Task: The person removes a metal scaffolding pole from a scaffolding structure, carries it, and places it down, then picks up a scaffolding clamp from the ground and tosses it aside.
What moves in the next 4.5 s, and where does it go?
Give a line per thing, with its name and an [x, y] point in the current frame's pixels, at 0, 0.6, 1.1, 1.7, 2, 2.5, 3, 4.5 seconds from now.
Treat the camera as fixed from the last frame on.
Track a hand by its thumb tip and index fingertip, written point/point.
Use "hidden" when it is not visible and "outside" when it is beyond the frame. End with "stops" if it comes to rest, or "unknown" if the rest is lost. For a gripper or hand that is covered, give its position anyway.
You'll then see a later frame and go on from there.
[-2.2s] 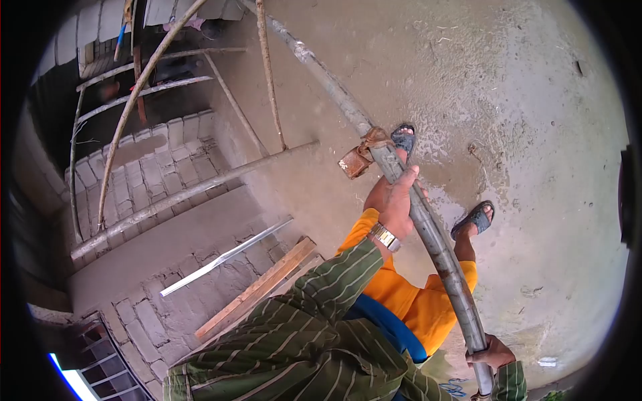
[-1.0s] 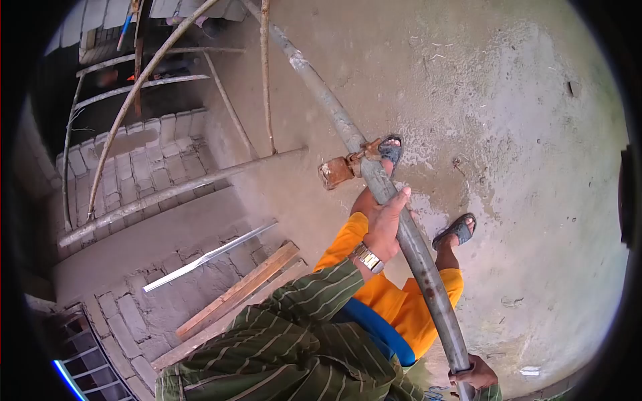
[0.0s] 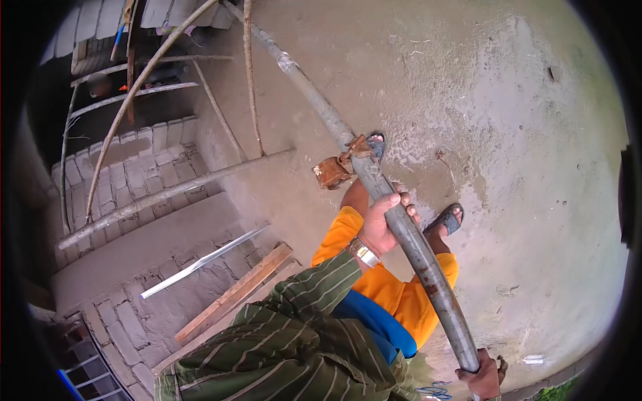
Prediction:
long grey metal scaffolding pole with attached rusty clamp: [346, 137] [346, 121] [318, 103] [310, 92] [325, 113] [327, 102] [323, 110] [310, 103]
left hand: [396, 198]/[398, 191] [338, 226]/[357, 213] [308, 72]/[308, 76] [284, 61]/[293, 55] [306, 72]/[313, 79] [300, 74]/[308, 69] [311, 77]/[314, 81] [311, 78]/[317, 83]
right hand: [457, 374]/[470, 362] [420, 273]/[427, 258] [425, 276]/[419, 273] [419, 287]/[435, 267] [423, 288]/[425, 272] [427, 279]/[445, 263] [420, 296]/[430, 283] [415, 319]/[428, 301]

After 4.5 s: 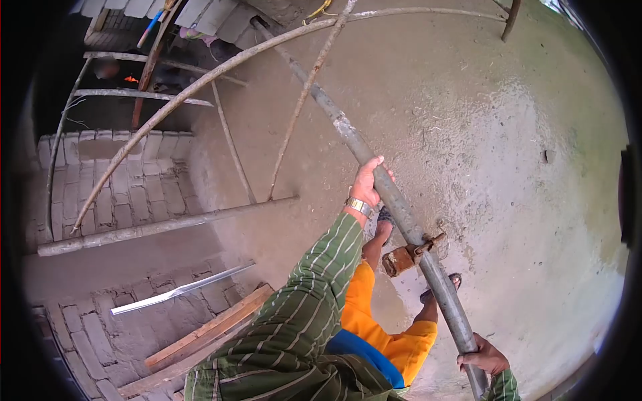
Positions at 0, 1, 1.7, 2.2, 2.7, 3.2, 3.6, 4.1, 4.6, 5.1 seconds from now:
long grey metal scaffolding pole with attached rusty clamp: [387, 190] [376, 204] [358, 199] [380, 202] [365, 188] [369, 172] [365, 180] [383, 174] [377, 183] [380, 187]
left hand: [379, 159]/[380, 163] [371, 178]/[375, 181] [347, 169]/[355, 164] [363, 164]/[367, 167] [362, 167]/[367, 167] [363, 143]/[360, 147] [363, 148]/[362, 152] [378, 153]/[378, 154] [370, 165]/[374, 162] [372, 162]/[374, 163]
right hand: [457, 360]/[461, 349] [429, 347]/[444, 334] [411, 345]/[413, 329] [425, 319]/[436, 311] [420, 321]/[425, 312] [428, 303]/[437, 292] [423, 310]/[432, 298] [444, 298]/[459, 277] [432, 303]/[440, 286] [435, 310]/[438, 296]

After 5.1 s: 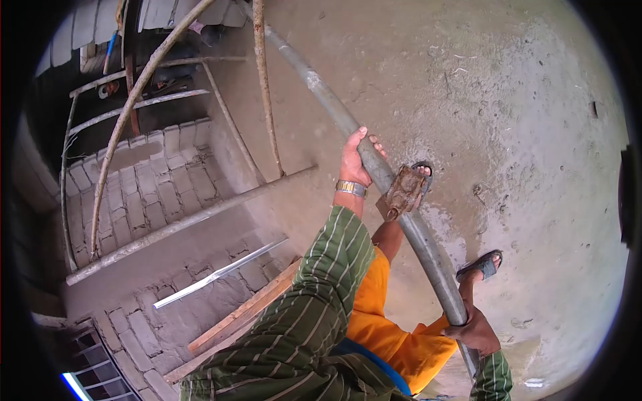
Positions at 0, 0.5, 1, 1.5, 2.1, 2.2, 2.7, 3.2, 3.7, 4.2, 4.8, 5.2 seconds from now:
long grey metal scaffolding pole with attached rusty clamp: [374, 163] [356, 173] [391, 187] [404, 177] [397, 185] [394, 180] [402, 167] [403, 199] [375, 215] [373, 239] [380, 243] [373, 252]
left hand: [363, 128]/[368, 129] [343, 139]/[356, 134] [387, 152]/[386, 156] [398, 137]/[397, 142] [391, 154]/[393, 159] [390, 155]/[390, 160] [384, 123]/[386, 127] [384, 151]/[386, 154] [369, 159]/[369, 161] [361, 176]/[367, 176] [361, 182]/[371, 178] [351, 183]/[363, 179]
right hand: [447, 330]/[456, 309] [428, 343]/[447, 327] [455, 349]/[460, 335] [475, 333]/[489, 320] [456, 339]/[465, 329] [457, 338]/[470, 329] [466, 323]/[482, 315] [461, 365]/[471, 352] outside/[444, 393] outside/[433, 400] outside/[451, 400] outside/[444, 397]

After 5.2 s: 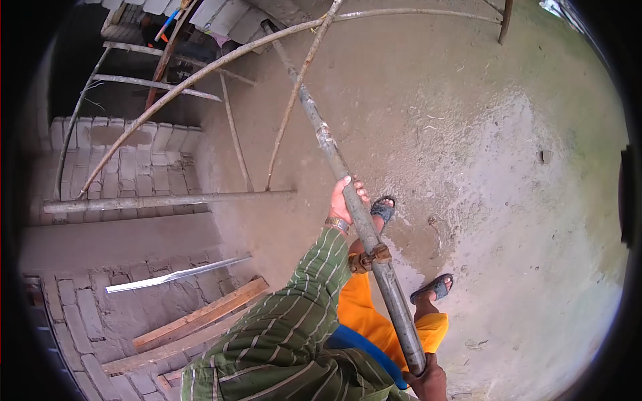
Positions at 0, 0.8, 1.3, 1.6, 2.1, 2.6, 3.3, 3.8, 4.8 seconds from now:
long grey metal scaffolding pole with attached rusty clamp: [360, 216] [365, 221] [376, 230] [366, 234] [417, 186] [371, 267] [446, 302] [456, 307] [400, 333]
left hand: [348, 174]/[356, 173] [353, 175]/[357, 179] [360, 182]/[363, 186] [357, 201]/[362, 205] [408, 155]/[413, 161] [368, 238]/[372, 245] [453, 295]/[454, 298] [474, 338]/[476, 340] [374, 203]/[370, 207]
right hand: [406, 375]/[420, 362] [416, 379]/[431, 364] [415, 373]/[430, 360] [402, 376]/[410, 363] [484, 345]/[501, 336] [401, 382]/[415, 374] [457, 366]/[488, 348] [469, 346]/[492, 325] outside

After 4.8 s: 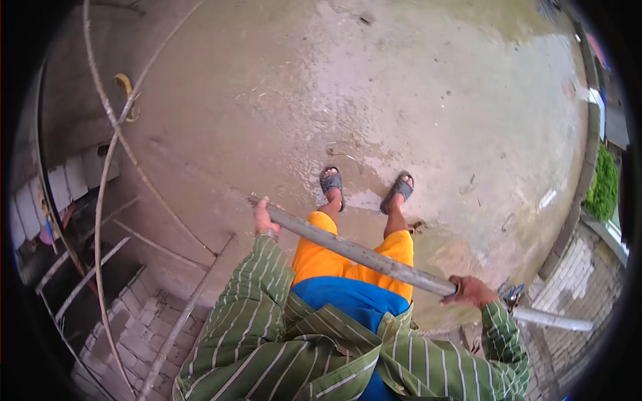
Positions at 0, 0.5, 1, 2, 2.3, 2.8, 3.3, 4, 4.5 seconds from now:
long grey metal scaffolding pole with attached rusty clamp: [371, 259] [408, 231] [455, 222] [476, 80] [481, 24] outside hidden hidden hidden
left hand: [264, 197]/[267, 201] [382, 197]/[379, 200] [457, 192]/[454, 195] [476, 47]/[472, 52] outside outside unknown
right hand: [443, 305]/[451, 290] [505, 315]/[511, 300] [509, 331]/[510, 321] [525, 284]/[526, 276] [559, 227]/[557, 222] [585, 92]/[581, 96] unknown

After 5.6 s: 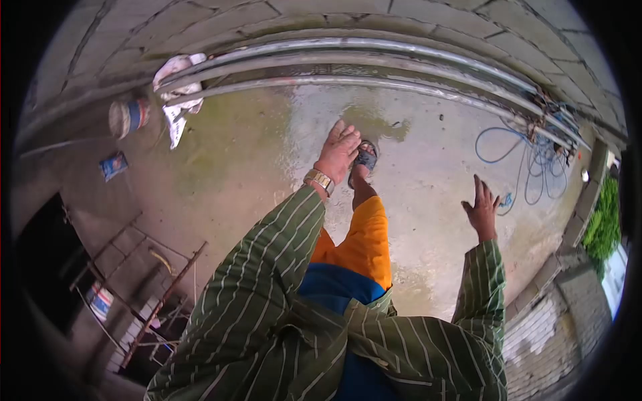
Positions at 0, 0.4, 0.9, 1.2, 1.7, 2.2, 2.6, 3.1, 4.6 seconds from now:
left hand: [353, 134]/[342, 123] [294, 176]/[281, 161] [235, 265]/[234, 264] [309, 302]/[312, 303] [323, 306]/[327, 302] [306, 326]/[310, 323] [321, 334]/[328, 330] [315, 344]/[321, 341] [252, 349]/[254, 348]
right hand: [466, 204]/[478, 175] [414, 218]/[431, 193] [358, 164]/[357, 163] [264, 149]/[264, 150] [230, 243]/[230, 243] [232, 263]/[232, 263] [239, 320]/[239, 317] [258, 345]/[258, 343] [214, 333]/[214, 331]

